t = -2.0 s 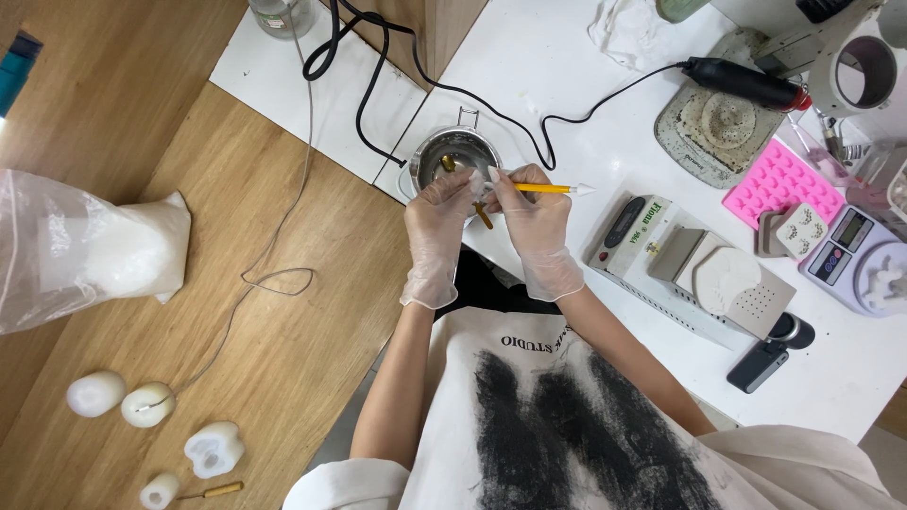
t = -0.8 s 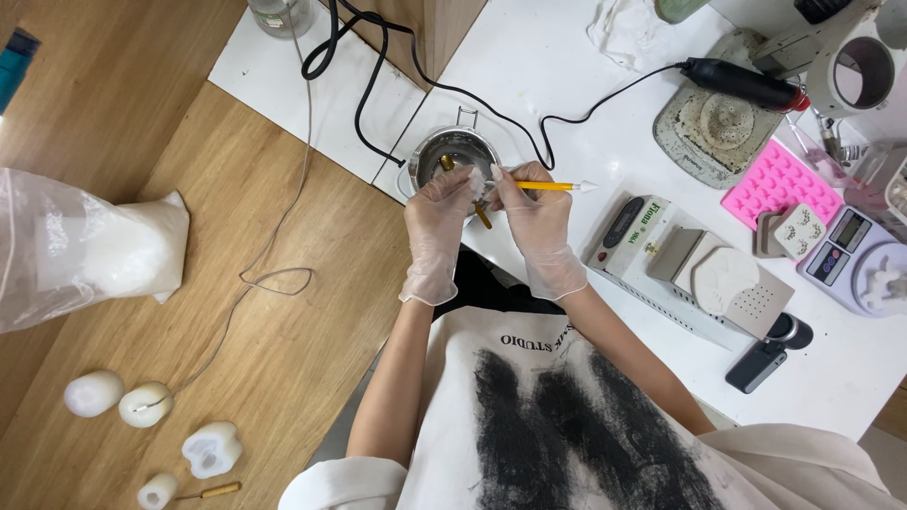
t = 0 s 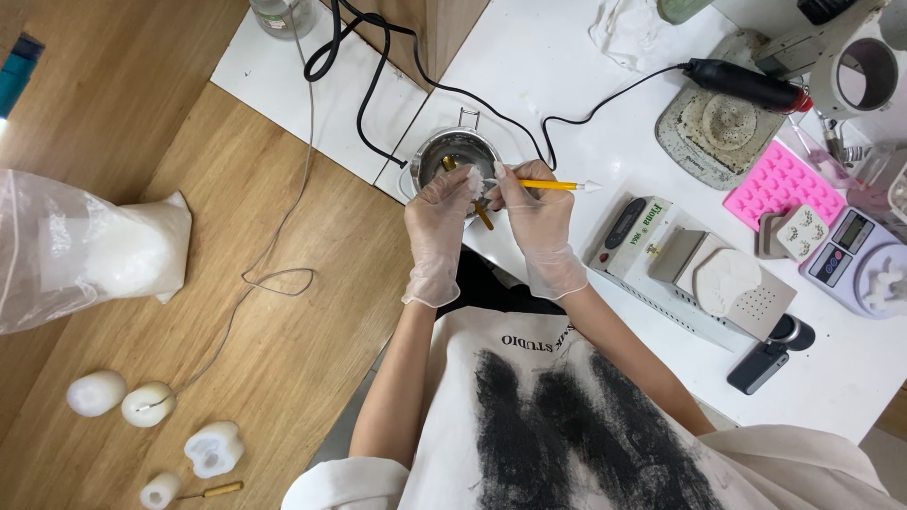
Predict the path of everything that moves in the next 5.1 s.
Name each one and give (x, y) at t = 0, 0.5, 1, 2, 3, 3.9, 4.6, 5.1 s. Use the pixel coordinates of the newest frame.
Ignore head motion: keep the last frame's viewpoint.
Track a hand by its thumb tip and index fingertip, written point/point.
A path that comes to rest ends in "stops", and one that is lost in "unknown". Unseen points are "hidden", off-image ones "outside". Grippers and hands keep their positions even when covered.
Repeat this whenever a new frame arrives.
yellow-handled craft knife: (546, 184) (542, 185) (533, 184) (528, 188) (549, 178) (542, 187) stops
right hand: (501, 170)/(503, 179) (498, 174)/(500, 180) (489, 183)/(493, 186) (485, 182)/(492, 185) (501, 168)/(506, 181) (497, 175)/(500, 181) stops

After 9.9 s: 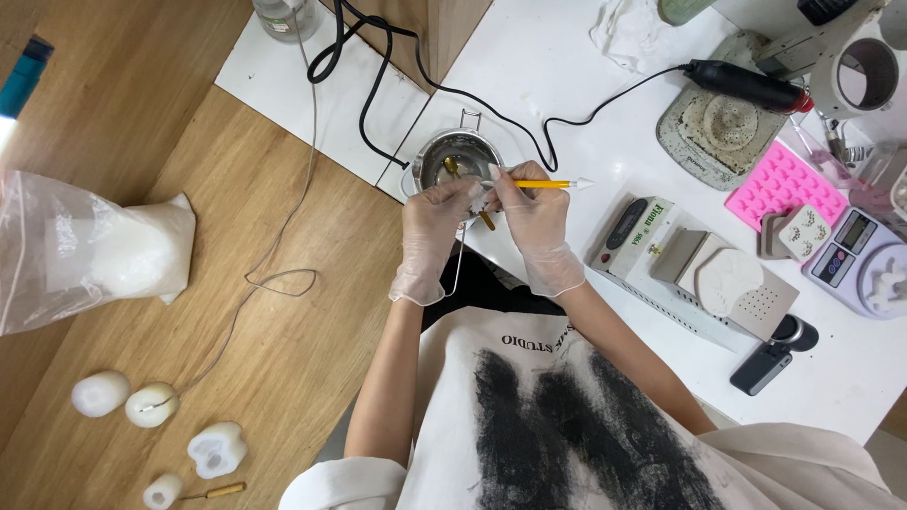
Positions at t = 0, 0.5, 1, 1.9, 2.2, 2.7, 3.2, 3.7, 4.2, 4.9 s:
yellow-handled craft knife: (540, 184) (535, 187) (533, 185) (525, 194) (538, 186) (529, 198) (547, 203) (570, 205) (595, 204) outside
small white wax piece: (476, 191) (476, 194) (477, 194) (472, 192) (464, 185) (465, 180) (462, 186) (467, 184) (550, 170) hidden
left hand: (475, 189)/(477, 186) (476, 191)/(476, 187) (474, 195)/(477, 185) (469, 192)/(469, 180) (452, 176)/(458, 176) (460, 181)/(458, 171) (459, 184)/(457, 176) (453, 178)/(457, 177) (525, 165)/(537, 156) (679, 234)/(672, 202)
right hand: (495, 172)/(500, 185) (491, 177)/(495, 188) (489, 176)/(495, 184) (485, 186)/(489, 185) (497, 182)/(499, 184) (492, 196)/(483, 193) (515, 194)/(511, 197) (538, 191)/(528, 193) (556, 186)/(576, 175) (892, 303)/(902, 313)

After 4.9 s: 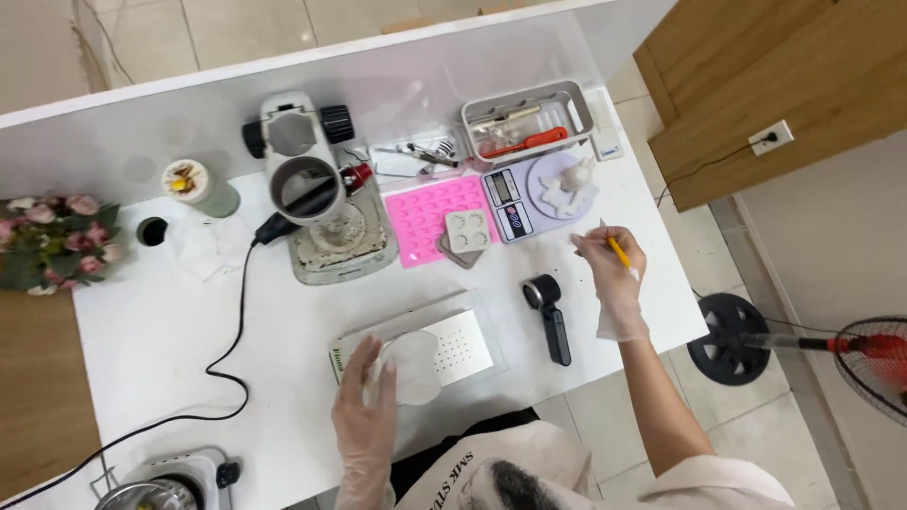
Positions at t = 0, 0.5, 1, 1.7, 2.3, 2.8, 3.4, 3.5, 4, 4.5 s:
yellow-handled craft knife: (618, 251) (526, 231) (508, 228) (511, 325) (491, 332) (535, 337) (578, 357) (580, 352) (593, 329) (585, 298)
small white wax piece: hidden hidden hidden hidden hidden hidden (505, 332) (507, 327) (514, 312) (529, 283)
flat white rounded mold: (411, 367) (411, 367) (411, 367) (411, 367) (454, 356) (462, 352) (511, 318) (511, 312) (522, 298) (507, 293)
left hand: (389, 362)/(367, 337) (419, 387)/(368, 345) (435, 413)/(375, 353) (462, 395)/(400, 334) (463, 377)/(463, 367) (470, 372)/(439, 335) (514, 347)/(486, 305) (515, 343)/(488, 302) (525, 333)/(500, 292) (512, 328)/(488, 293)
right hand: (575, 239)/(590, 238) (503, 232)/(511, 224) (488, 232)/(497, 223) (475, 332)/(487, 305) (471, 331)/(480, 314) (503, 330)/(516, 316) (527, 350)/(552, 330) (529, 345)/(553, 325) (538, 332)/(568, 306) (544, 279)/(564, 268)

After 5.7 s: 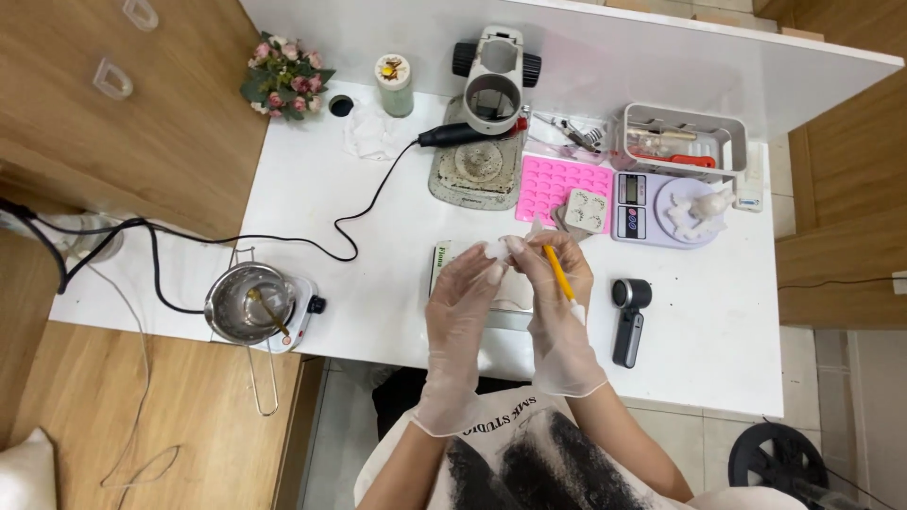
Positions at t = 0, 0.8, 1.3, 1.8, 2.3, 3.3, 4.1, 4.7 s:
yellow-handled craft knife: (558, 272) (334, 276) (267, 293) (251, 273) (243, 288) (219, 299) (214, 299) (227, 294)
small white wax piece: (497, 251) (238, 314) (200, 331) (201, 326) (207, 320) stops
left hand: (497, 273)/(483, 248) (224, 328)/(237, 308) (192, 338)/(198, 323) (198, 331)/(203, 322) (201, 326)/(207, 316) stops
right hand: (519, 250)/(530, 241) (305, 281)/(298, 282) (229, 305)/(238, 304) (216, 292)/(233, 294) (218, 312)/(216, 303) (196, 323)/(195, 315) (193, 324)/(190, 313) (206, 318)/(206, 307)

